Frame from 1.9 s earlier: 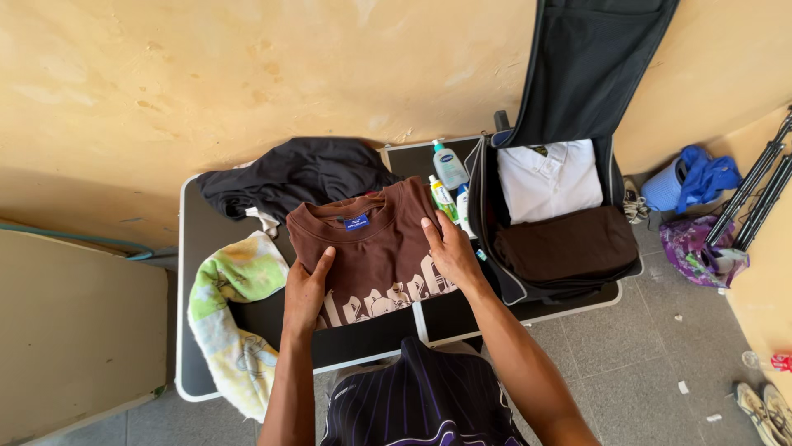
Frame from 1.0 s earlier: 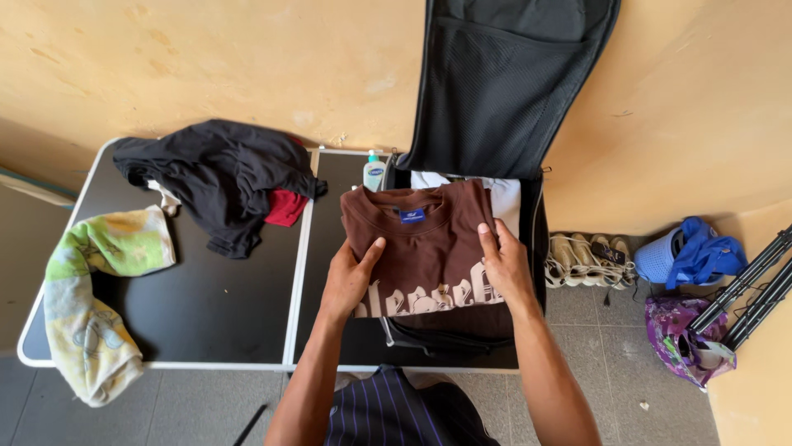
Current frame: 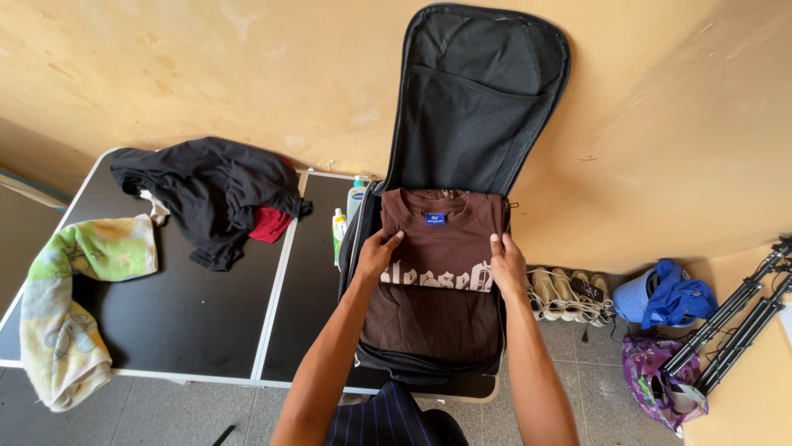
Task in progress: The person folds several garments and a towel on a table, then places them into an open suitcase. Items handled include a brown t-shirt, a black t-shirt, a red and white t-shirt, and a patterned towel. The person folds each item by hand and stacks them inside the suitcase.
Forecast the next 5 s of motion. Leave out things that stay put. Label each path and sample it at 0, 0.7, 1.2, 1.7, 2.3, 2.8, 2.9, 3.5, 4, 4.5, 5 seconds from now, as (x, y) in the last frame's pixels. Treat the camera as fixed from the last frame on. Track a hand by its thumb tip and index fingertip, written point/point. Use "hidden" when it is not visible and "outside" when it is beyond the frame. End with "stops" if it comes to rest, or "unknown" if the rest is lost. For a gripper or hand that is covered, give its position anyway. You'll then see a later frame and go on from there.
left hand: (401, 231)/(402, 228) (442, 228)/(437, 192) (447, 225)/(431, 200) (448, 233)/(431, 201) (434, 218)/(412, 195) (436, 238)/(406, 208) (437, 237)/(409, 207) (438, 223)/(412, 198) (428, 245)/(406, 215) (402, 244)/(383, 222) (417, 245)/(408, 217)
right hand: (494, 233)/(505, 230) (444, 228)/(464, 198) (443, 224)/(456, 209) (438, 233)/(458, 208) (450, 221)/(463, 207) (440, 236)/(462, 210) (445, 233)/(468, 209) (455, 225)/(473, 210) (436, 243)/(454, 220) (466, 243)/(484, 227) (457, 243)/(475, 221)

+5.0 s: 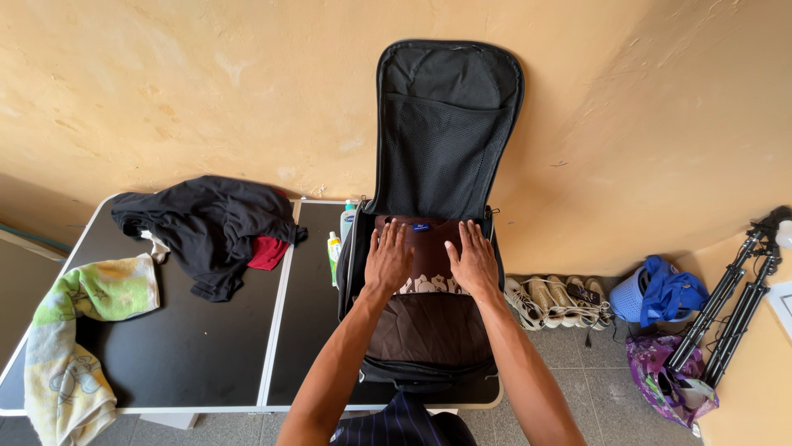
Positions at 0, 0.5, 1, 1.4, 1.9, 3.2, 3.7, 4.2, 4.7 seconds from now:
black t-shirt: (210, 227) (210, 227) (210, 227) (210, 227) (210, 227) (203, 224) (195, 270) (214, 293) (223, 242)
left hand: (412, 249)/(401, 223) (402, 250)/(391, 225) (331, 240)/(321, 219) (250, 229)/(243, 209) (185, 231)/(181, 210) (163, 275)/(187, 280) (174, 274)/(192, 273) (192, 298)/(207, 298) (162, 279)/(175, 278)
right hand: (449, 243)/(464, 222) (442, 245)/(458, 222) (355, 232)/(367, 207) (270, 223)/(283, 201) (198, 225)/(214, 203) (157, 256)/(173, 264) (188, 258)/(185, 290) (239, 257)/(230, 262) (233, 217)/(208, 212)

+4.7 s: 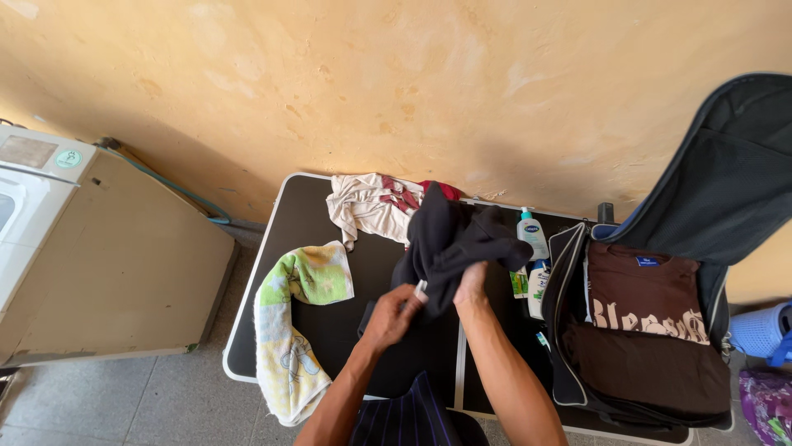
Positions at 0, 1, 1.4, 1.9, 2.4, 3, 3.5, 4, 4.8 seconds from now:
black t-shirt: (443, 254) (391, 304) (386, 291) (370, 299) (379, 273) (403, 251) (412, 249) (421, 238) (436, 243)
left hand: (422, 298)/(424, 295) (391, 285)/(409, 258) (371, 272)/(386, 245) (378, 272)/(380, 265) (329, 263)/(319, 245) (349, 219)/(315, 186) (313, 204)/(293, 188) (333, 203)/(325, 214) (326, 219)/(336, 209)
right hand: (481, 237)/(449, 226) (404, 289)/(401, 258) (406, 278)/(424, 260) (393, 285)/(400, 242) (432, 250)/(434, 232) (466, 233)/(478, 218) (470, 230)/(468, 213) (527, 188)/(533, 182) (565, 192)/(566, 205)

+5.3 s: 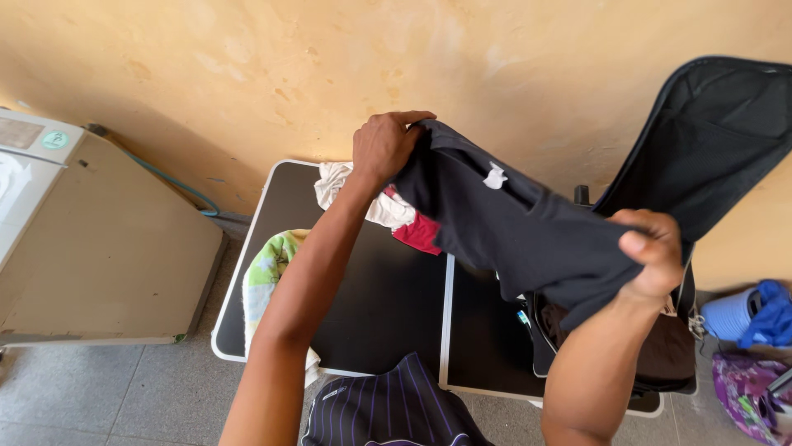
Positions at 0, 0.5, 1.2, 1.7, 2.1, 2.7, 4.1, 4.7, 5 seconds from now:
black t-shirt: (514, 225) (405, 250) (392, 259) (394, 258) (396, 260) (398, 269) (392, 247) (391, 246) (403, 260)
left hand: (417, 130)/(427, 117) (328, 186)/(341, 176) (319, 293)/(291, 288) (307, 278)/(302, 277) (329, 300)/(317, 309) (303, 309)/(294, 314) (301, 288)/(304, 286) (296, 289)/(293, 299) (311, 295)/(299, 307)
right hand: (634, 239)/(609, 230) (352, 328)/(349, 316) (458, 301)/(483, 293) (489, 292)/(488, 285) (482, 342)/(492, 324) (481, 357)/(484, 348) (488, 290)/(487, 296) (465, 308)/(476, 301) (488, 324)/(504, 312)

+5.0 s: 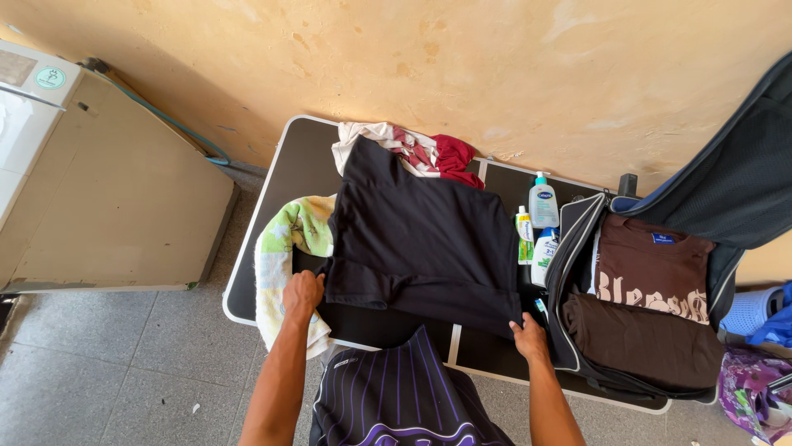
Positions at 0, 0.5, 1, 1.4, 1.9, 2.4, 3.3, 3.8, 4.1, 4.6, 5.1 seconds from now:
black t-shirt: (422, 243) (426, 245) (431, 248) (429, 246) (431, 248) (424, 246) (420, 277) (431, 269) (430, 268) (422, 293) (420, 302)
left hand: (323, 274)/(311, 285) (333, 274)/(326, 281) (348, 263)/(340, 260) (350, 283)/(332, 261) (332, 292)/(317, 291) (320, 287)/(318, 304) (348, 210)/(338, 208) (364, 190)/(347, 183) (362, 189)/(358, 190) (343, 218)/(344, 219) (339, 257)/(332, 257)
right hand: (507, 316)/(525, 305) (461, 304)/(471, 301) (400, 286)/(403, 289) (392, 305)/(394, 284) (447, 297)/(447, 284) (498, 308)/(522, 310) (493, 247)/(508, 233) (492, 223)/(497, 229) (507, 225)/(505, 238) (510, 280)/(515, 279) (513, 293)/(518, 291)

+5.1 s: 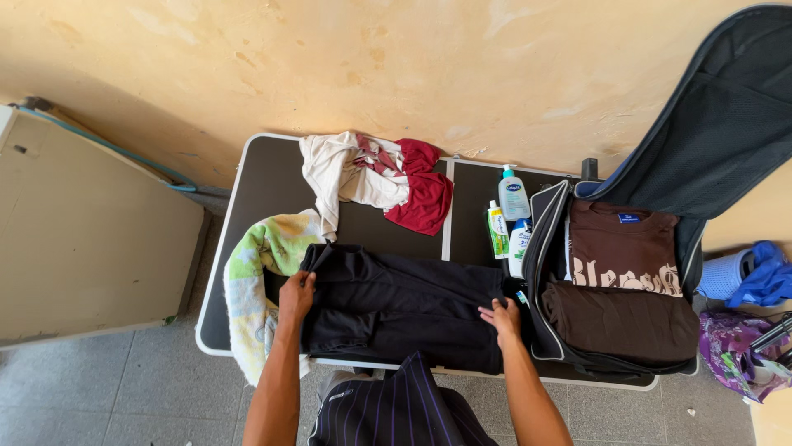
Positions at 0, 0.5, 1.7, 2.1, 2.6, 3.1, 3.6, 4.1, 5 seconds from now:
black t-shirt: (403, 310) (403, 307) (393, 305) (401, 308) (401, 308) (393, 302) (362, 298) (360, 297) (368, 297)
left hand: (316, 272)/(310, 272) (313, 281)/(304, 292) (324, 280)/(308, 268) (382, 300)/(389, 281) (387, 310)/(386, 288) (400, 319)/(400, 296) (381, 280)/(393, 289) (386, 293)/(388, 290) (386, 300)/(379, 296)
right hand: (495, 291)/(501, 288) (496, 297)/(508, 295) (423, 284)/(436, 271) (498, 302)/(509, 306) (488, 306)/(511, 323) (480, 297)/(491, 294) (375, 314)/(385, 295) (416, 312)/(414, 299) (396, 336)/(402, 320)

